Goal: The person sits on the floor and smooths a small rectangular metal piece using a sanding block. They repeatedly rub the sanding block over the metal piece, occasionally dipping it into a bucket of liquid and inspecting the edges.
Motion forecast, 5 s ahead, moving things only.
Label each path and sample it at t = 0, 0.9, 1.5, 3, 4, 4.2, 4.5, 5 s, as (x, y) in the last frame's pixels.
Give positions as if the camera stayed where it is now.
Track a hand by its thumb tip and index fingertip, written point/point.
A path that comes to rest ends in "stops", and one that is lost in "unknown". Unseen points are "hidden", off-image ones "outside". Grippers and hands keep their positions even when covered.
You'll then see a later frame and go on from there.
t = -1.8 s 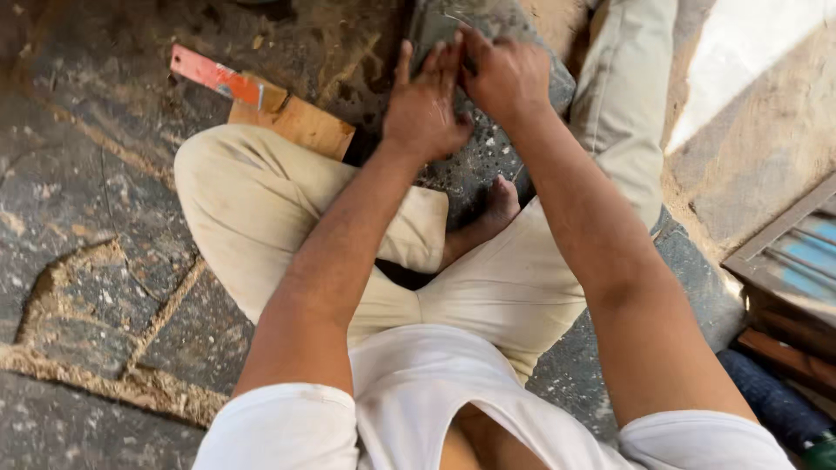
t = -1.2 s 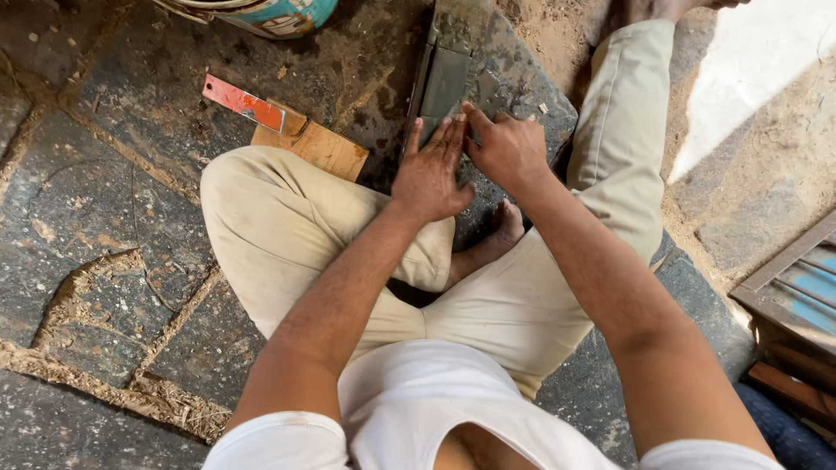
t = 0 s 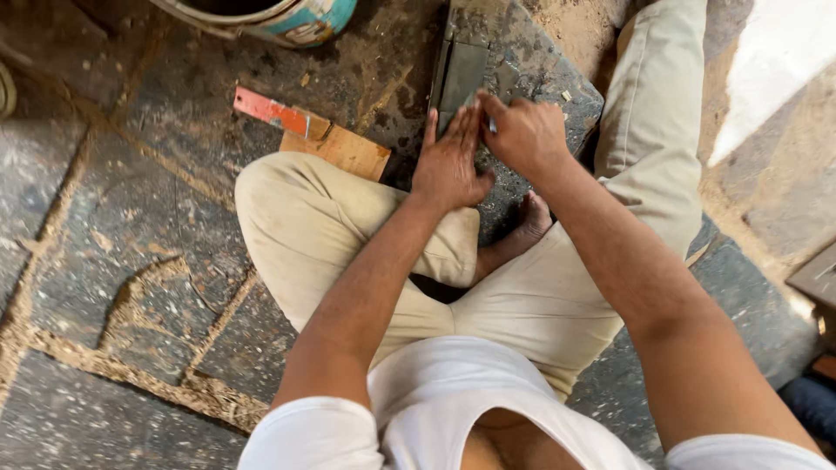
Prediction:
small rectangular metal blade: (483, 120) (487, 125) (441, 135) (480, 162) (460, 190) (461, 188) (465, 185) (473, 183)
left hand: (488, 155)/(474, 85) (453, 120)/(446, 75) (422, 126)/(419, 118) (457, 175)/(458, 121) (456, 154)/(439, 152) (439, 133)/(442, 152) (435, 175)/(441, 152) (445, 183)/(445, 147)
right hand: (484, 107)/(486, 76) (476, 132)/(507, 86) (442, 163)/(454, 124) (499, 153)/(467, 171) (472, 169)/(463, 208) (469, 167)/(462, 205) (474, 163)/(463, 201) (490, 165)/(469, 202)

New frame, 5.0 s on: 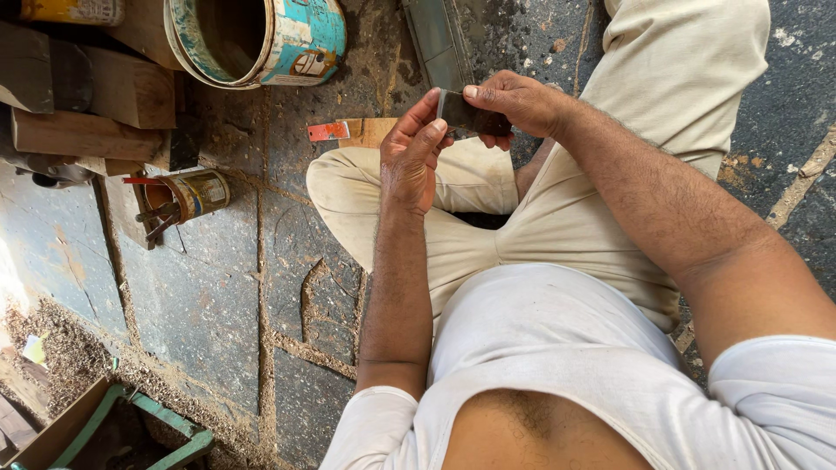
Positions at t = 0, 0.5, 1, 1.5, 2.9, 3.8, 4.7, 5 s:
small rectangular metal blade: (472, 114) (466, 103) (458, 94) (460, 105) (466, 82) (453, 96) (455, 96) (461, 86)
left hand: (441, 124)/(436, 96) (438, 111)/(434, 89) (439, 92)/(430, 74) (445, 110)/(444, 88) (451, 106)/(438, 80) (437, 105)/(428, 75) (436, 102)/(428, 70) (438, 96)/(438, 68)
right hand: (467, 88)/(482, 134) (472, 76)/(458, 121) (470, 92)/(460, 107) (456, 126)/(463, 87) (469, 98)/(463, 77) (454, 122)/(447, 82) (455, 121)/(452, 84) (466, 111)/(460, 73)

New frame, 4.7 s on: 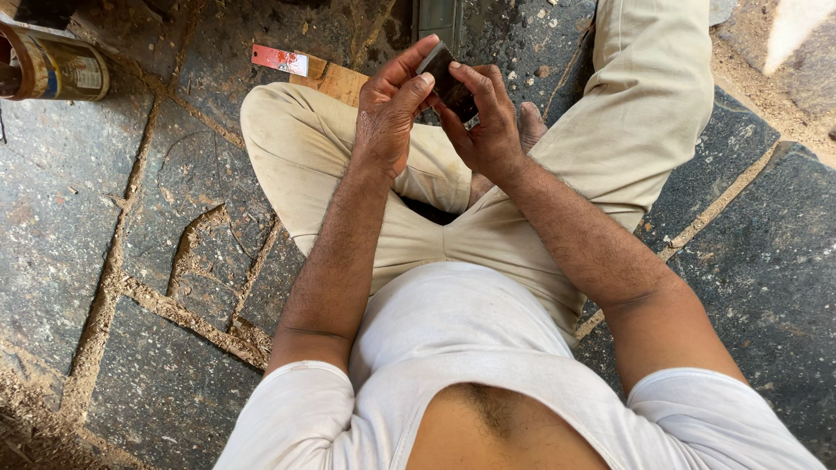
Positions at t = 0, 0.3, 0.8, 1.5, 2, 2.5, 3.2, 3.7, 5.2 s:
small rectangular metal blade: (448, 81) (455, 74) (481, 45) (495, 64) outside (499, 25) outside (504, 33) outside
left hand: (429, 80)/(428, 43) (431, 75)/(436, 46) (418, 63)/(414, 36) (468, 90)/(451, 87) (466, 94)/(459, 97) (468, 92)/(459, 95) (470, 81)/(457, 83) (475, 85)/(461, 84) (475, 86)/(447, 39)
right hand: (437, 107)/(453, 68) (450, 101)/(464, 60) (493, 54)/(494, 35) (480, 58)/(490, 22) (480, 32)/(496, 7) (483, 38)/(497, 8) (478, 8)/outside (482, 29)/outside (469, 3)/outside

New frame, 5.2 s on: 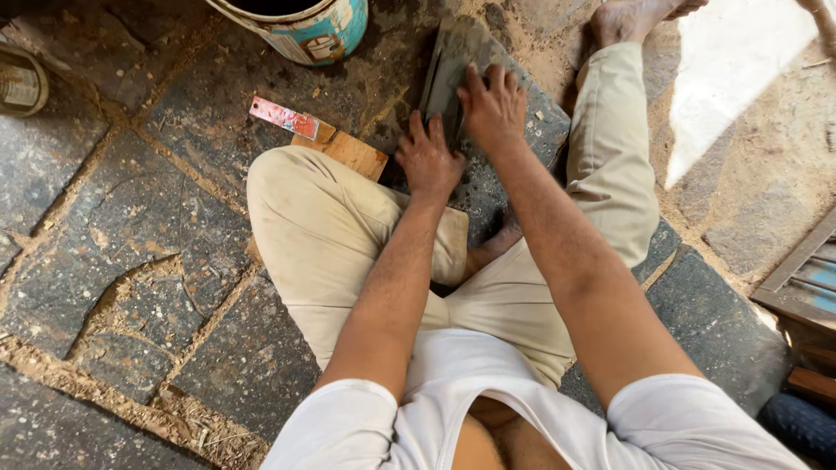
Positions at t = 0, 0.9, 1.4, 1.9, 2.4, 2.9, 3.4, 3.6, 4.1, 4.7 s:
small rectangular metal blade: (481, 82) (472, 111) (477, 103) (478, 133) (478, 87) (479, 113) (480, 114) (482, 101) (465, 136) (473, 102)
left hand: (453, 161)/(435, 118) (461, 183)/(429, 128) (459, 175)/(426, 120) (462, 187)/(428, 135) (455, 178)/(428, 133) (455, 176)/(430, 129) (454, 176)/(429, 128) stops
right hand: (460, 94)/(473, 66) (453, 120)/(465, 92) (453, 117)/(465, 90) (456, 126)/(467, 101) (460, 117)/(469, 90) (459, 125)/(468, 99) (457, 121)/(469, 96) (456, 114)/(469, 89) (455, 127)/(465, 100) (458, 123)/(466, 94)

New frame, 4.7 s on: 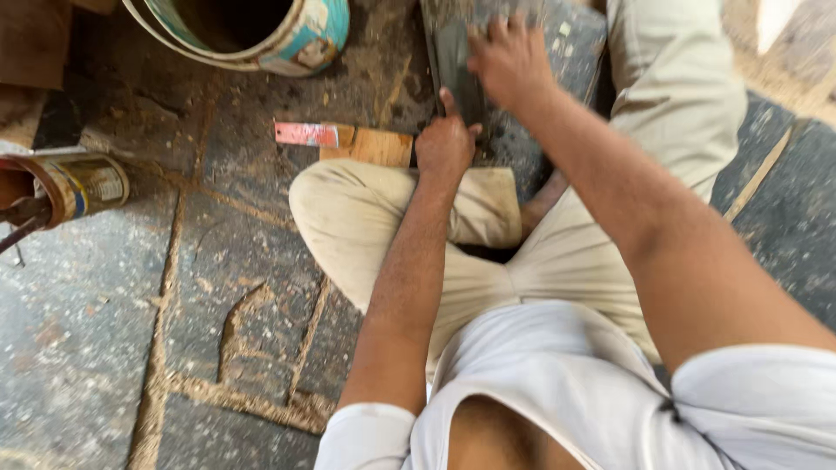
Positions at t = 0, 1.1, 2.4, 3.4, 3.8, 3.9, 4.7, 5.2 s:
small rectangular metal blade: (483, 42) (459, 94) (464, 107) (466, 68) (466, 73) (468, 103) (466, 105) (482, 92)
left hand: (480, 132)/(440, 89) outside (475, 138)/(446, 84) (477, 126)/(456, 69) (477, 127)/(457, 75) (482, 131)/(457, 79) (494, 137)/(467, 93) (495, 136)/(481, 87)
right hand: (473, 72)/(472, 36) (470, 112)/(467, 76) (460, 105)/(451, 81) (464, 90)/(461, 60) (465, 93)/(463, 61) (466, 100)/(461, 69) (476, 109)/(466, 81) (486, 101)/(473, 71)

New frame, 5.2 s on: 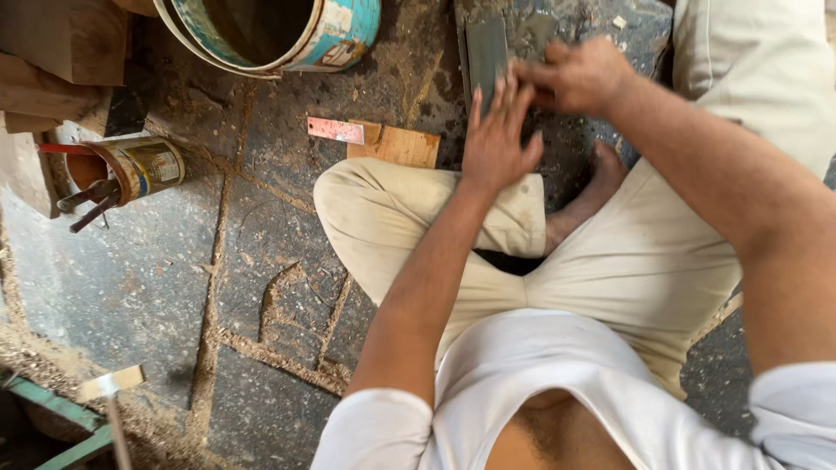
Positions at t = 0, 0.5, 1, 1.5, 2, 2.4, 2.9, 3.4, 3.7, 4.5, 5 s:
small rectangular metal blade: (525, 81) (537, 81) (534, 32) (539, 56) (534, 93) (526, 98) (510, 56) (513, 47) (529, 44) (541, 42) (539, 63)
left hand: (536, 129)/(524, 75) (542, 129)/(524, 65) (543, 109)/(522, 47) (546, 118)/(523, 54) (548, 129)/(521, 66) (529, 128)/(508, 68) (523, 113)/(501, 56) (523, 110)/(501, 57) (541, 114)/(516, 55) (551, 114)/(526, 54) (552, 124)/(527, 64)
right hand: (529, 91)/(517, 57) (536, 84)/(526, 56) (536, 56)/(530, 28) (536, 70)/(526, 40) (533, 86)/(526, 57) (518, 89)/(515, 59) (510, 65)/(505, 38) (505, 68)/(499, 36) (524, 69)/(520, 40) (533, 66)/(528, 35) (534, 76)/(527, 45)

